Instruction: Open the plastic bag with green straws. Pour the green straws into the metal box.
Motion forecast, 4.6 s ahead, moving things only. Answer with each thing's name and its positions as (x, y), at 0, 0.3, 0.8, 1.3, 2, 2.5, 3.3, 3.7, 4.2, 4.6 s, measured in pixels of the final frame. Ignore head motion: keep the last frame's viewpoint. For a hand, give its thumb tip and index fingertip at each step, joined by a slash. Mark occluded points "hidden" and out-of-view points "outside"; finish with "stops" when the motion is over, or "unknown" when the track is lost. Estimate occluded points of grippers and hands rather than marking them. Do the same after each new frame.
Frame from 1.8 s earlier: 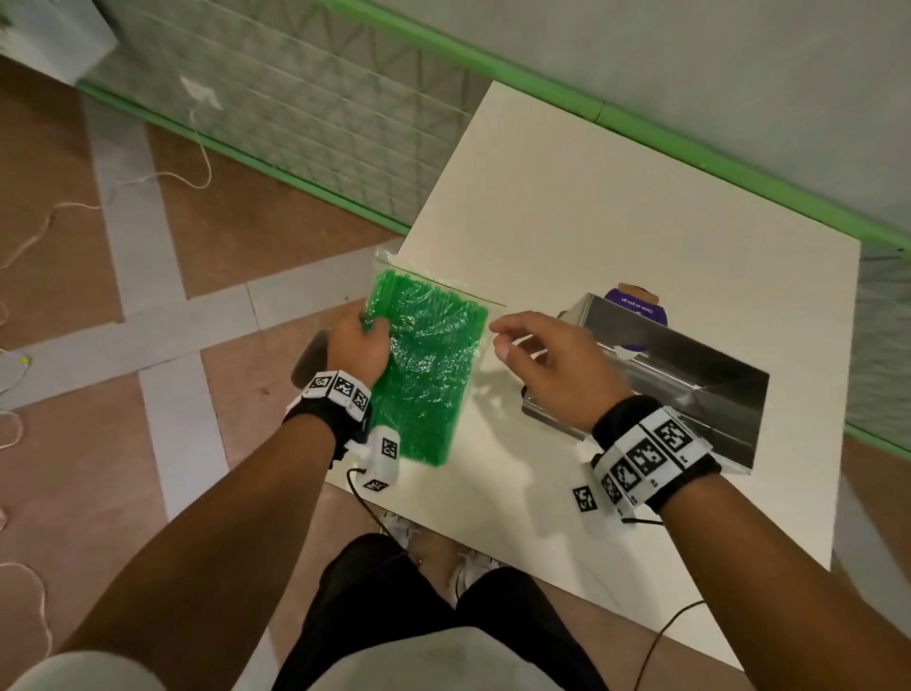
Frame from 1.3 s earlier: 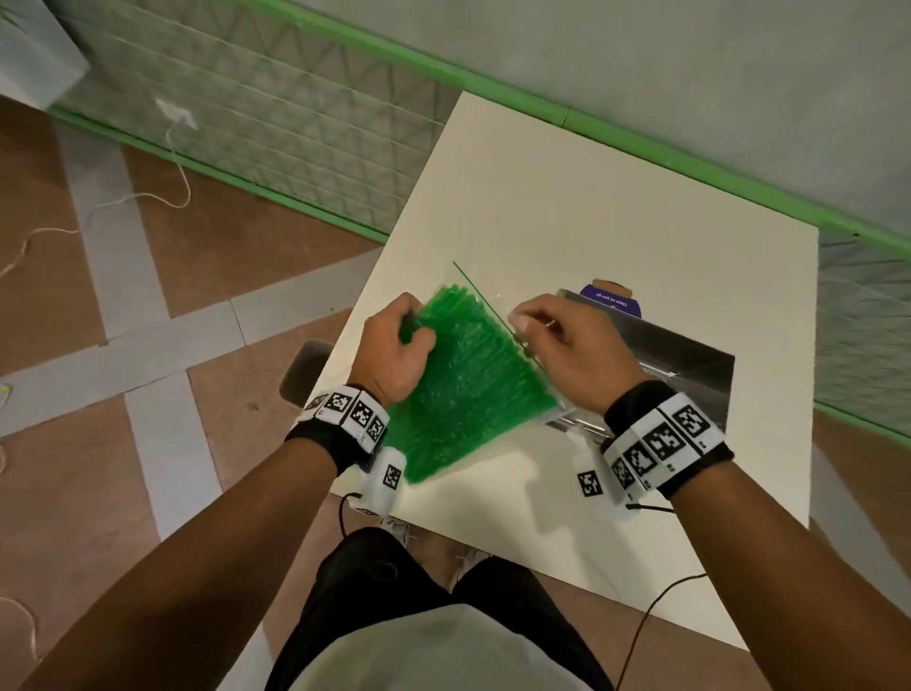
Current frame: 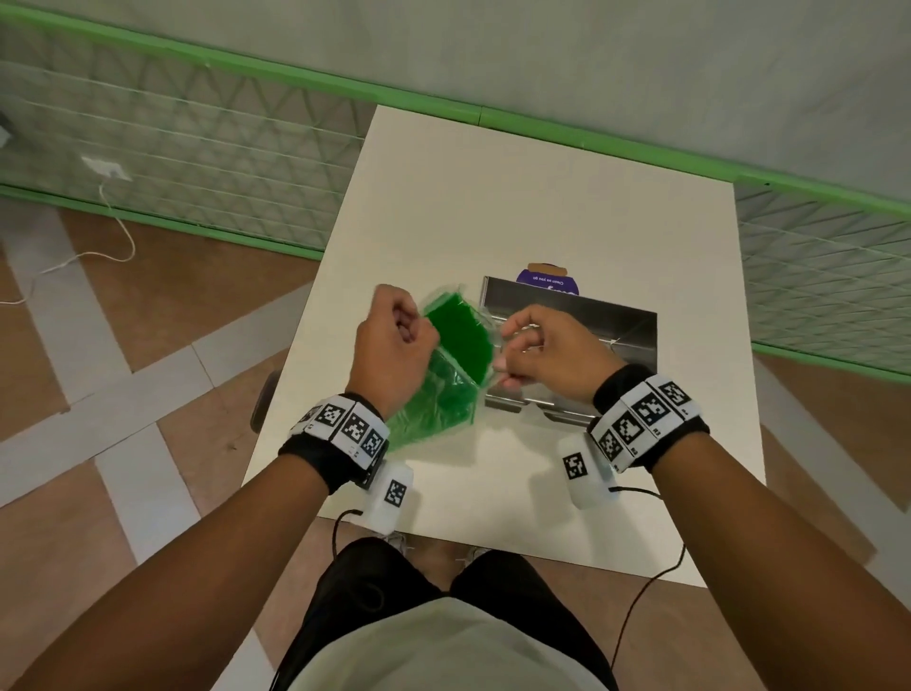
clear plastic zip bag: (446, 368) (457, 368) (457, 360) (494, 344) (463, 296) (449, 299) (436, 316) (434, 312) (448, 286) (455, 284)
bunch of green straws: (447, 366) (457, 371) (458, 360) (494, 339) (459, 289) (450, 277) (435, 275) (443, 265) (467, 223) (502, 229)
left hand: (422, 323)/(418, 314) (411, 317)/(416, 315) (387, 311)/(411, 308) (471, 397)/(477, 296) (453, 283)/(427, 215) (399, 272)/(413, 221) (412, 280)/(400, 233) (409, 271)/(414, 231) (434, 267)/(418, 229) (440, 274)/(446, 223)
right hand: (502, 361)/(504, 339) (521, 324)/(510, 319) (513, 299)/(500, 303) (537, 251)/(509, 266) (462, 301)/(457, 263) (464, 298)/(453, 250) (446, 302)/(433, 251) (446, 311)/(439, 256) (466, 286)/(461, 241) (452, 315)/(433, 285)

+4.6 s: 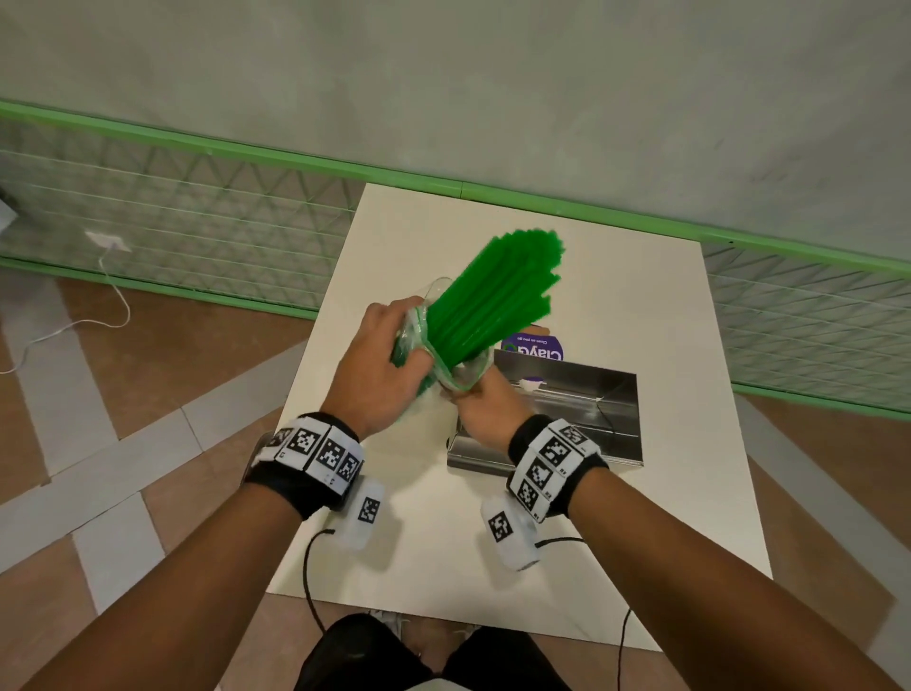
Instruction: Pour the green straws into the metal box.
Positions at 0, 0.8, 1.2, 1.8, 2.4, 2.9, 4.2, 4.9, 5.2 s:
clear plastic zip bag: (438, 359) (515, 380) (536, 378) (552, 371) (540, 360) (537, 382) (506, 377) (490, 365) (453, 355)
bunch of green straws: (481, 306) (538, 394) (561, 395) (581, 398) (550, 380) (549, 394) (532, 392) (523, 392) (517, 391)
left hand: (423, 352)/(428, 303) (537, 363)/(500, 346) (562, 367)/(531, 358) (560, 312)/(529, 335) (515, 353)/(509, 344) (520, 351)/(517, 340) (481, 341)/(492, 319) (446, 320)/(449, 331) (416, 309)/(415, 328)
right hand: (437, 387)/(418, 360) (488, 390)/(458, 380) (521, 384)/(493, 378) (516, 386)/(472, 385) (527, 365)/(515, 419) (541, 429)/(550, 355) (536, 430)/(532, 357) (502, 428)/(519, 353) (498, 424)/(513, 351)

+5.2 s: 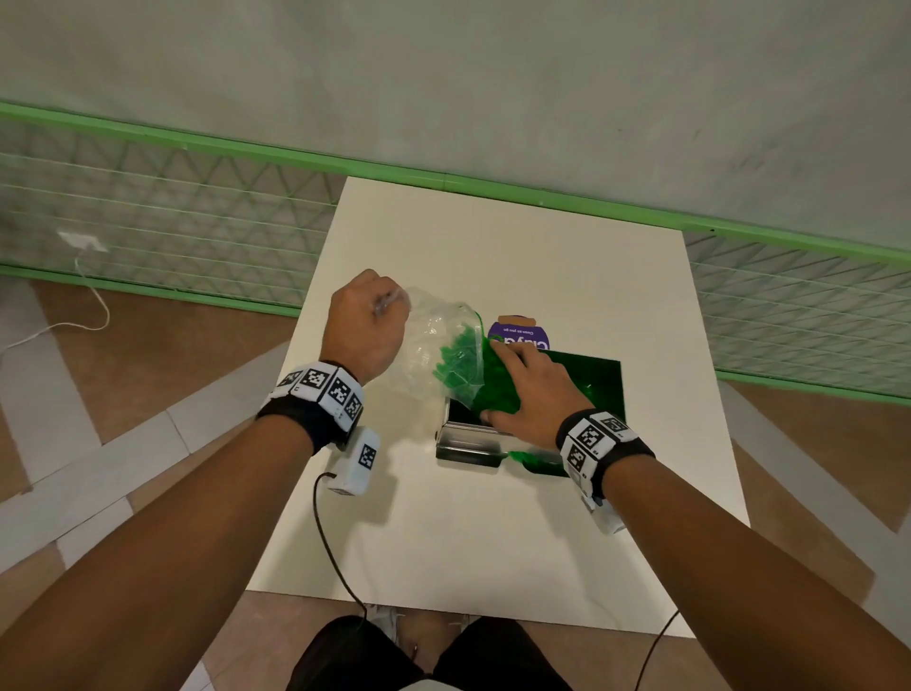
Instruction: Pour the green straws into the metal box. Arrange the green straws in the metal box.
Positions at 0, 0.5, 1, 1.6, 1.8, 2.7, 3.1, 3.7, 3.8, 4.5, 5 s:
clear plastic zip bag: (434, 345) (389, 363) (375, 398) (347, 363) stops
left hand: (397, 300)/(397, 319) (331, 302)/(337, 321) (348, 392)/(327, 382) (456, 349)/(442, 368) (444, 340)/(445, 353) (453, 319)/(450, 328) (411, 307)/(422, 318) (462, 318)/(460, 324) (463, 324)/(464, 331) (442, 322)/(456, 340) (443, 313)/(452, 338)
right hand: (483, 414)/(497, 341) (483, 414)/(495, 343) (484, 414)/(503, 342) (504, 420)/(522, 356) (506, 419)/(522, 360) (520, 424)/(520, 358) (509, 410)/(506, 365) (513, 424)/(519, 353) (517, 428)/(523, 353) (516, 400)/(514, 370) (505, 419)/(508, 361)

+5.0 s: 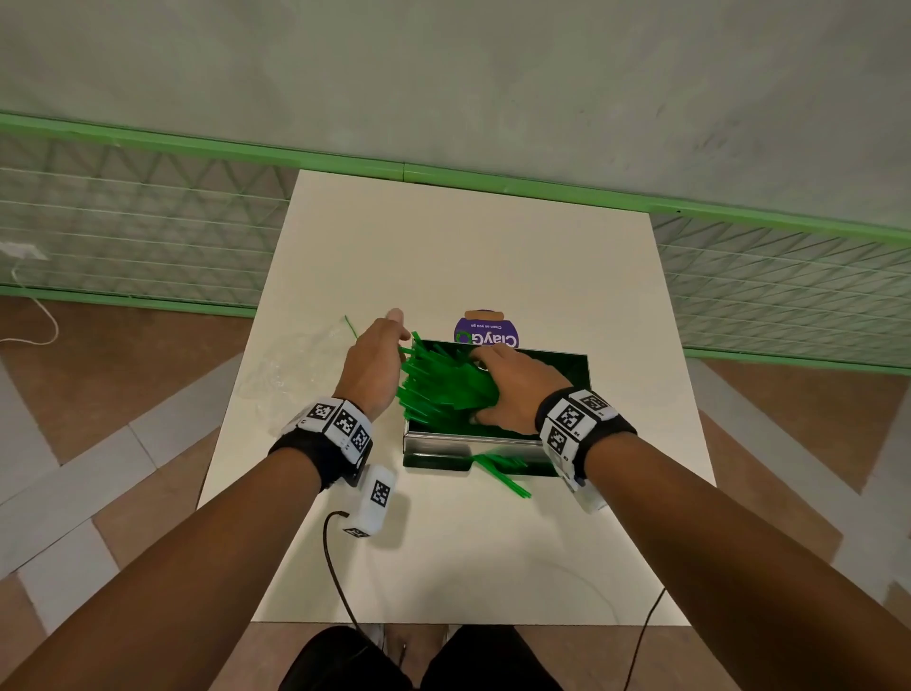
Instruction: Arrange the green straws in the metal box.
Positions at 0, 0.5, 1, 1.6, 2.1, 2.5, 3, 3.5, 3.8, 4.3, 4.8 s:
bunch of green straws: (458, 388) (468, 391) (462, 385) (467, 393) (471, 389) (490, 394) (495, 396) (478, 398) (468, 391) (455, 378) (455, 380)
left hand: (399, 318)/(411, 342) (410, 330)/(417, 338) (396, 333)/(409, 352) (433, 345)/(433, 325) (431, 353)/(446, 342) (449, 372)/(459, 354) (487, 416)/(487, 358) (460, 373)/(466, 346) (436, 364)/(446, 340) (400, 325)/(417, 324) (396, 346)/(417, 338)
right hand: (471, 424)/(472, 362) (498, 433)/(496, 374) (484, 407)/(481, 370) (486, 411)/(484, 363) (493, 396)/(492, 360) (540, 399)/(519, 376) (521, 431)/(508, 365) (503, 437)/(499, 369) (489, 426)/(483, 388) (482, 402)/(478, 366) (477, 421)/(473, 364)

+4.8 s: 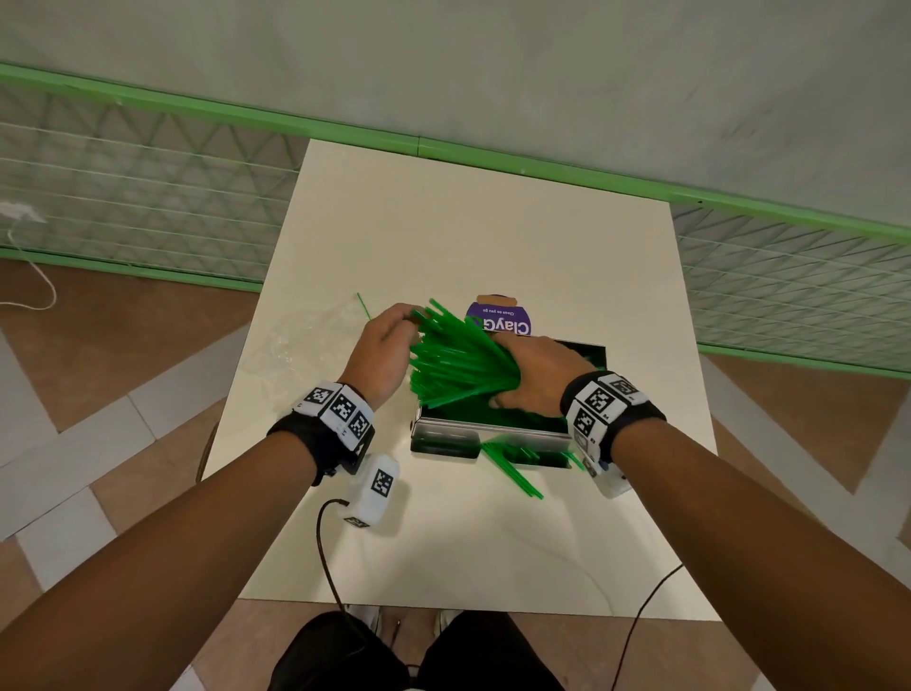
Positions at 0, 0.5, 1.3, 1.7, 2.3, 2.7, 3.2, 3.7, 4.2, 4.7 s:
bunch of green straws: (470, 366) (480, 372) (474, 364) (470, 361) (463, 355) (470, 357) (481, 367) (464, 372) (489, 379) (487, 380)
left hand: (410, 328)/(432, 321) (434, 329)/(430, 304) (436, 391)/(442, 376) (421, 349)/(425, 346) (416, 307)/(423, 302) (428, 363)/(417, 330) (407, 302)/(387, 295) (440, 316)/(441, 293) (465, 315)/(455, 311) (434, 325)/(458, 311)
right hand: (491, 409)/(488, 350) (508, 403)/(512, 351) (484, 415)/(483, 392) (468, 408)/(464, 381) (471, 368)/(467, 345) (474, 411)/(472, 357) (499, 406)/(515, 344) (475, 375)/(465, 346) (528, 381)/(525, 355) (518, 407)/(509, 349)

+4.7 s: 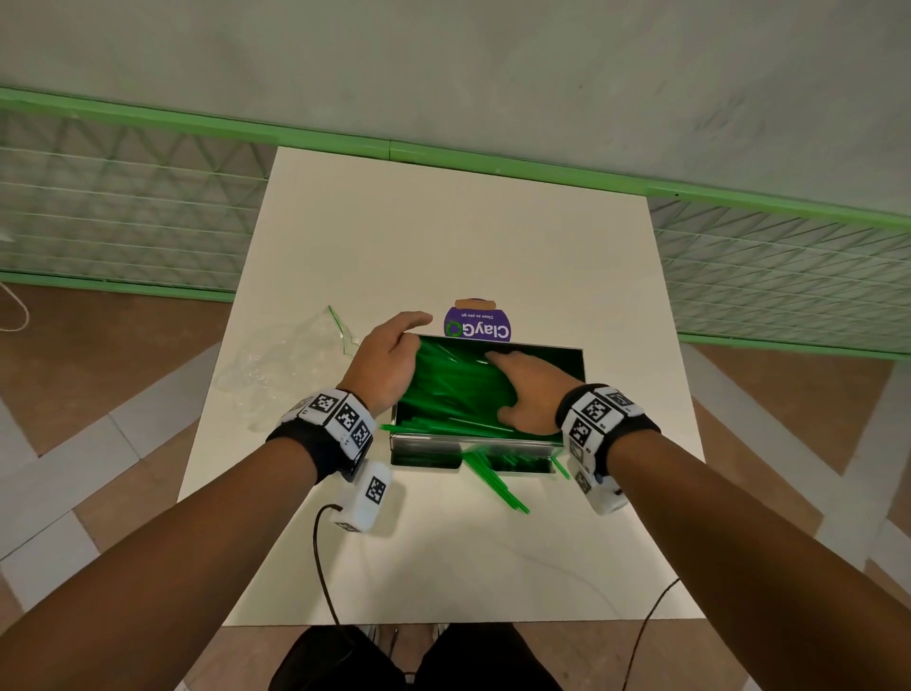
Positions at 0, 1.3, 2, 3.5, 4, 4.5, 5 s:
bunch of green straws: (464, 389) (442, 382) (445, 390) (445, 389) (446, 381) (442, 380) (466, 393)
left hand: (406, 336)/(431, 320) (385, 319)/(405, 317) (396, 332)/(415, 326) (406, 326)/(422, 329) (395, 315)/(414, 324) (354, 284)/(387, 309) (444, 312)/(436, 310)
right hand: (497, 415)/(486, 356) (464, 387)/(459, 344) (468, 415)/(464, 374) (470, 399)/(469, 368) (455, 390)/(456, 367) (443, 402)/(456, 364) (484, 383)/(465, 344)

